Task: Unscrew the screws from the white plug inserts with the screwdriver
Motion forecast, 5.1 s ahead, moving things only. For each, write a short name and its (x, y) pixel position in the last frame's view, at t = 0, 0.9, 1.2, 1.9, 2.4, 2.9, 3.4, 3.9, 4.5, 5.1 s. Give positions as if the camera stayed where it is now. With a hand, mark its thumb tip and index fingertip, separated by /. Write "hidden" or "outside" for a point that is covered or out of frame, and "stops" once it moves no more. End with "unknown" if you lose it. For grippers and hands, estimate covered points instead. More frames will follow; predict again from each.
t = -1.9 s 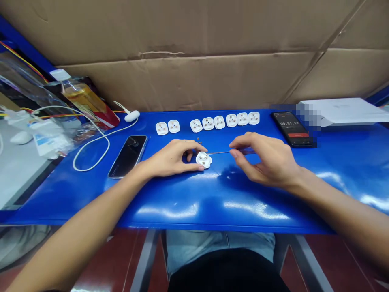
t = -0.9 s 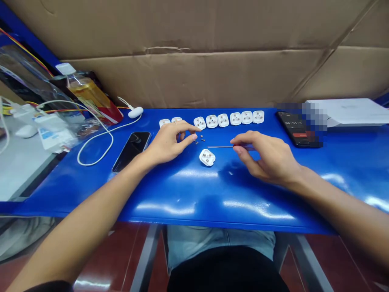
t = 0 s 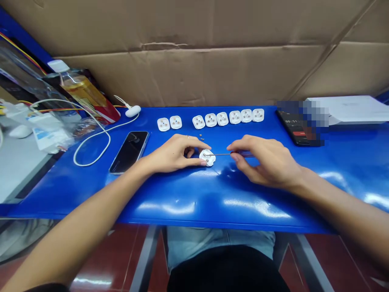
red-handled screwdriver: (232, 154) (234, 153) (235, 152) (234, 149) (235, 150) (235, 150) (235, 149) (234, 150) (234, 150) (236, 146)
left hand: (210, 165)/(212, 152) (211, 166)/(213, 152) (212, 166)/(214, 151) (212, 163)/(211, 150) (212, 162)/(210, 150) (212, 162)/(211, 150) (212, 162)/(211, 150) (212, 163)/(211, 150) (212, 162)/(211, 149) (209, 151)/(210, 140)
right hand: (233, 155)/(226, 150) (233, 156)/(228, 151) (237, 156)/(230, 151) (237, 153)/(232, 143) (235, 150)/(232, 139) (239, 151)/(231, 145) (237, 154)/(231, 148) (235, 150)/(232, 142) (236, 152)/(229, 149) (241, 149)/(234, 144)

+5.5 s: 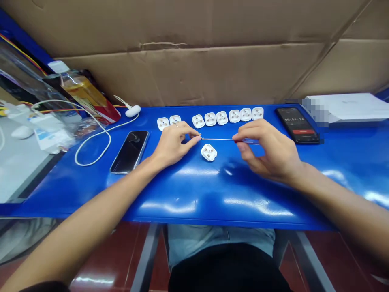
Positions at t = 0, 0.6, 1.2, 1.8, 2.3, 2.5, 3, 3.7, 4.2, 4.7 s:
red-handled screwdriver: (233, 140) (238, 150) stops
left hand: (201, 138)/(201, 137) (196, 133)/(198, 126) (208, 162)/(211, 143) (212, 163)/(208, 151) (211, 162)/(210, 149) (211, 162)/(210, 150) (212, 161)/(209, 149) (211, 160)/(209, 146) stops
right hand: (239, 145)/(233, 141) (239, 147)/(234, 144) (236, 150)/(230, 147) (234, 152)/(230, 150) (235, 154)/(228, 149) (233, 158)/(228, 148) (235, 153)/(230, 147) (235, 151)/(232, 145) (237, 154)/(229, 149) (236, 156)/(229, 149)

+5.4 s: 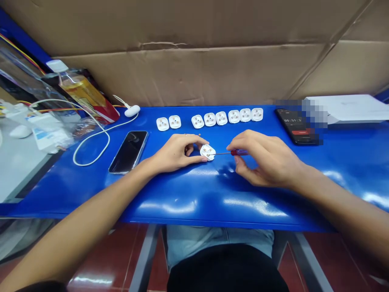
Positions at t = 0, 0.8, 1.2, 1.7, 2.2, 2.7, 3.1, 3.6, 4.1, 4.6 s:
red-handled screwdriver: (233, 152) (233, 151) (235, 149) (235, 147) (237, 149) (237, 148) (238, 149) (236, 150) (237, 145) (235, 152)
white plug insert: (208, 152) (208, 152) (207, 151) (207, 151) (207, 151) (186, 125) (186, 120) stops
white plug insert: (198, 121) (198, 121) (198, 121) (198, 121) (198, 121) (198, 121) (198, 121) (198, 121) (202, 132) (206, 156)
left hand: (209, 161)/(209, 146) (208, 160)/(210, 141) (208, 156)/(210, 141) (203, 140)/(204, 139) (209, 143)/(201, 145) (192, 123)/(190, 122) (189, 115)/(188, 115) (197, 116)/(199, 110) (205, 129)/(203, 128) (209, 161)/(215, 142)
right hand: (235, 157)/(226, 152) (235, 152)/(229, 150) (237, 151)/(231, 147) (237, 150)/(231, 145) (237, 149)/(231, 143) (238, 150)/(232, 144) (237, 150)/(231, 145) (236, 151)/(230, 146) (237, 147)/(233, 142) (235, 152)/(228, 148)

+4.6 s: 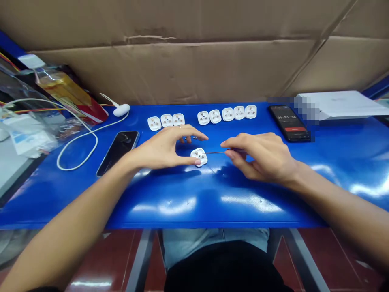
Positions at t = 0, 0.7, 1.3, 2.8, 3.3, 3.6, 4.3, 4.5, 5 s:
left hand: (202, 162)/(208, 142) (204, 166)/(206, 152) (207, 165)/(206, 150) stops
right hand: (228, 152)/(221, 148) (226, 152)/(221, 148) (224, 155)/(214, 143) (227, 150)/(228, 148) (228, 150)/(228, 148) (227, 152)/(227, 146) (232, 150)/(225, 146) (229, 149)/(225, 141) (228, 149)/(225, 141)

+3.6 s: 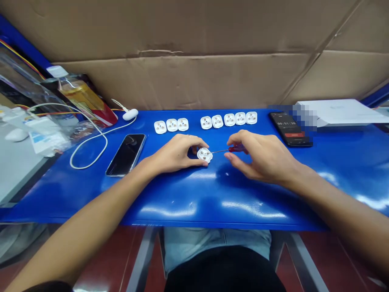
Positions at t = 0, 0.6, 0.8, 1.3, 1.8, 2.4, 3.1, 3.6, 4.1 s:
right hand: (229, 154)/(229, 148) (233, 152)/(226, 148) (231, 151)/(227, 144) (230, 151)/(227, 144) (231, 151)/(226, 145) (234, 155)/(229, 149) (230, 157)/(222, 156) (228, 153)/(227, 154) (227, 159)/(224, 159)

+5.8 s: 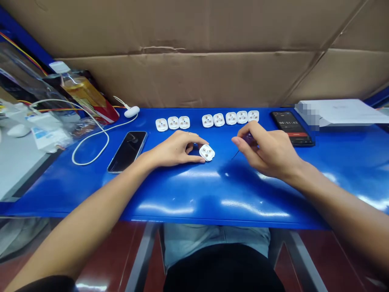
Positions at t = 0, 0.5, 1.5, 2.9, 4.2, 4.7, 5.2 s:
red-handled screwdriver: (242, 145) (230, 146) stops
right hand: (233, 143)/(237, 142) (233, 147)/(231, 146) (233, 148)/(232, 146) (232, 148)/(229, 139) (231, 148)/(228, 139) (233, 147)/(229, 142) (234, 150)/(228, 146)

